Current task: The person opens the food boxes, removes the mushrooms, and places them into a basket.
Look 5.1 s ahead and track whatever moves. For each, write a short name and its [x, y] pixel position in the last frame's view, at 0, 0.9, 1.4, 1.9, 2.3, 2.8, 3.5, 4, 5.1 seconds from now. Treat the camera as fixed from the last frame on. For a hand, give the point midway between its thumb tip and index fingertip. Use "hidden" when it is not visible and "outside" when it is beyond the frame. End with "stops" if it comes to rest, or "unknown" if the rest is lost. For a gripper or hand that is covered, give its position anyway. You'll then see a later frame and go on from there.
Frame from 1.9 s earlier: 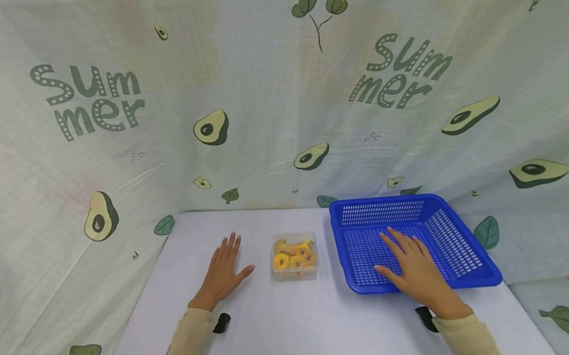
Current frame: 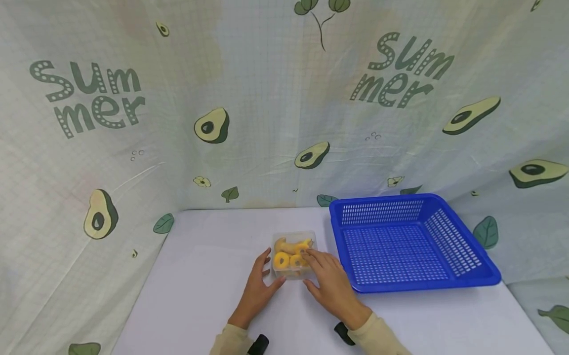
right hand: [305, 273] [299, 269] [296, 268] [296, 270] [294, 270] [295, 269] [295, 263] [304, 243] [311, 226]

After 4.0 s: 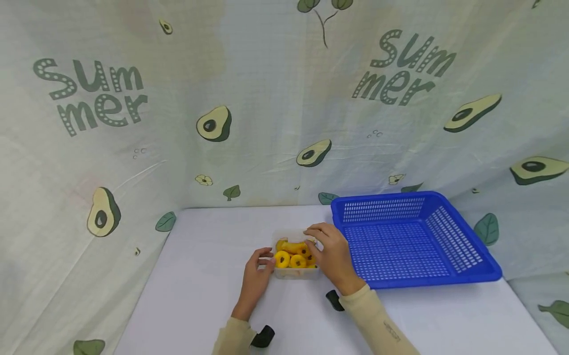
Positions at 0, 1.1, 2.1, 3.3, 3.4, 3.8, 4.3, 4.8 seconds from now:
left hand: [274, 257] [276, 263] [270, 268] [265, 266] stops
right hand: [306, 240] [313, 223] [308, 218] [292, 233] [285, 242] [273, 260] stops

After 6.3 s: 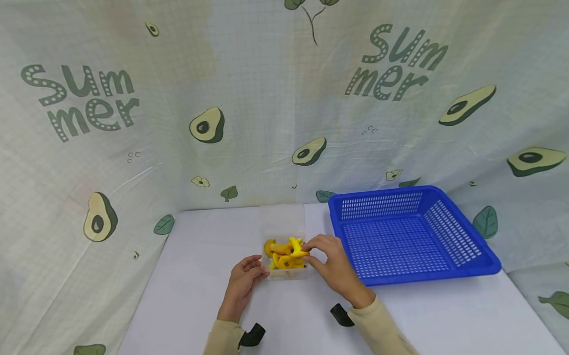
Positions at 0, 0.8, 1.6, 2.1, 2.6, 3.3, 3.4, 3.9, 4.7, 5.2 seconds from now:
small yellow mushroom: [298, 249] [350, 232] [378, 253] stops
small yellow mushroom: [286, 262] [286, 262] [286, 262] [286, 262] [284, 262] [283, 262] [284, 262] [299, 247] [348, 236] [366, 237]
right hand: [304, 259] [361, 243] [331, 256] [298, 264] [288, 262] [286, 262] [286, 261] [304, 257] [357, 252] [376, 249]

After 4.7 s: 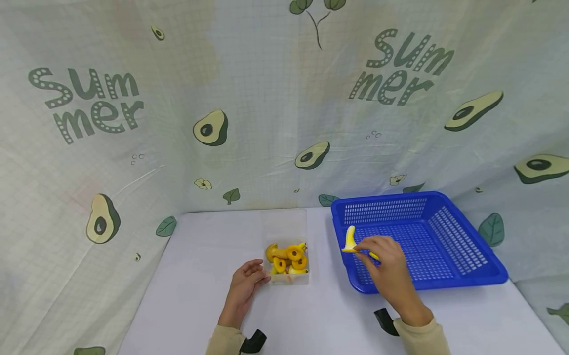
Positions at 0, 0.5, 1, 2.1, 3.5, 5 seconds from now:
small yellow mushroom: [350, 242] [368, 243] [372, 280] stops
small yellow mushroom: [295, 253] [295, 253] [295, 253] [294, 254] [340, 245] [358, 259]
right hand: [360, 257] [379, 255] [354, 258] [296, 256] [347, 256] [310, 265]

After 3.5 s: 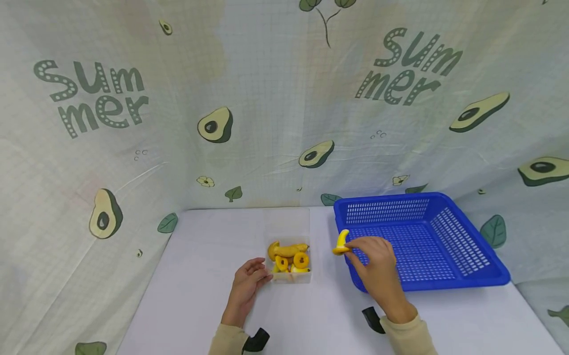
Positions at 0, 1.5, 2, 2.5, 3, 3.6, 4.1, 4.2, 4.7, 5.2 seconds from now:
small yellow mushroom: [342, 244] [361, 259] stops
small yellow mushroom: [301, 260] [301, 260] [300, 260] [300, 261] [300, 262] [300, 263] [300, 262] [301, 262] [310, 257] [332, 254]
right hand: [350, 255] [312, 263] [302, 260] [299, 261] [299, 262] [300, 262] [301, 263] [302, 265] [316, 269] [339, 268]

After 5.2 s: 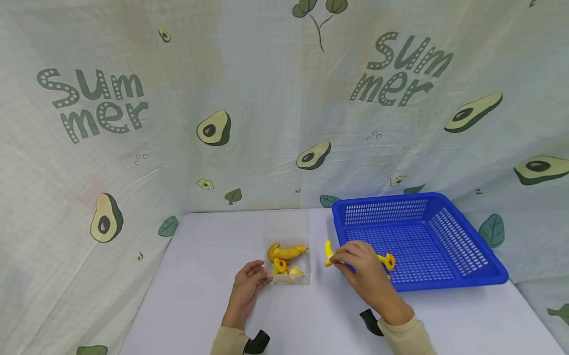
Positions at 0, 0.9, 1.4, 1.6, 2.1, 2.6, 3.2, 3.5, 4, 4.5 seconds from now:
small yellow mushroom: [330, 254] [364, 246] [381, 243] [387, 240] [392, 236] [374, 246] stops
right hand: [337, 269] [372, 260] [390, 255] [396, 251] [402, 244] [382, 250] [341, 263] [323, 266] [299, 268] [286, 265]

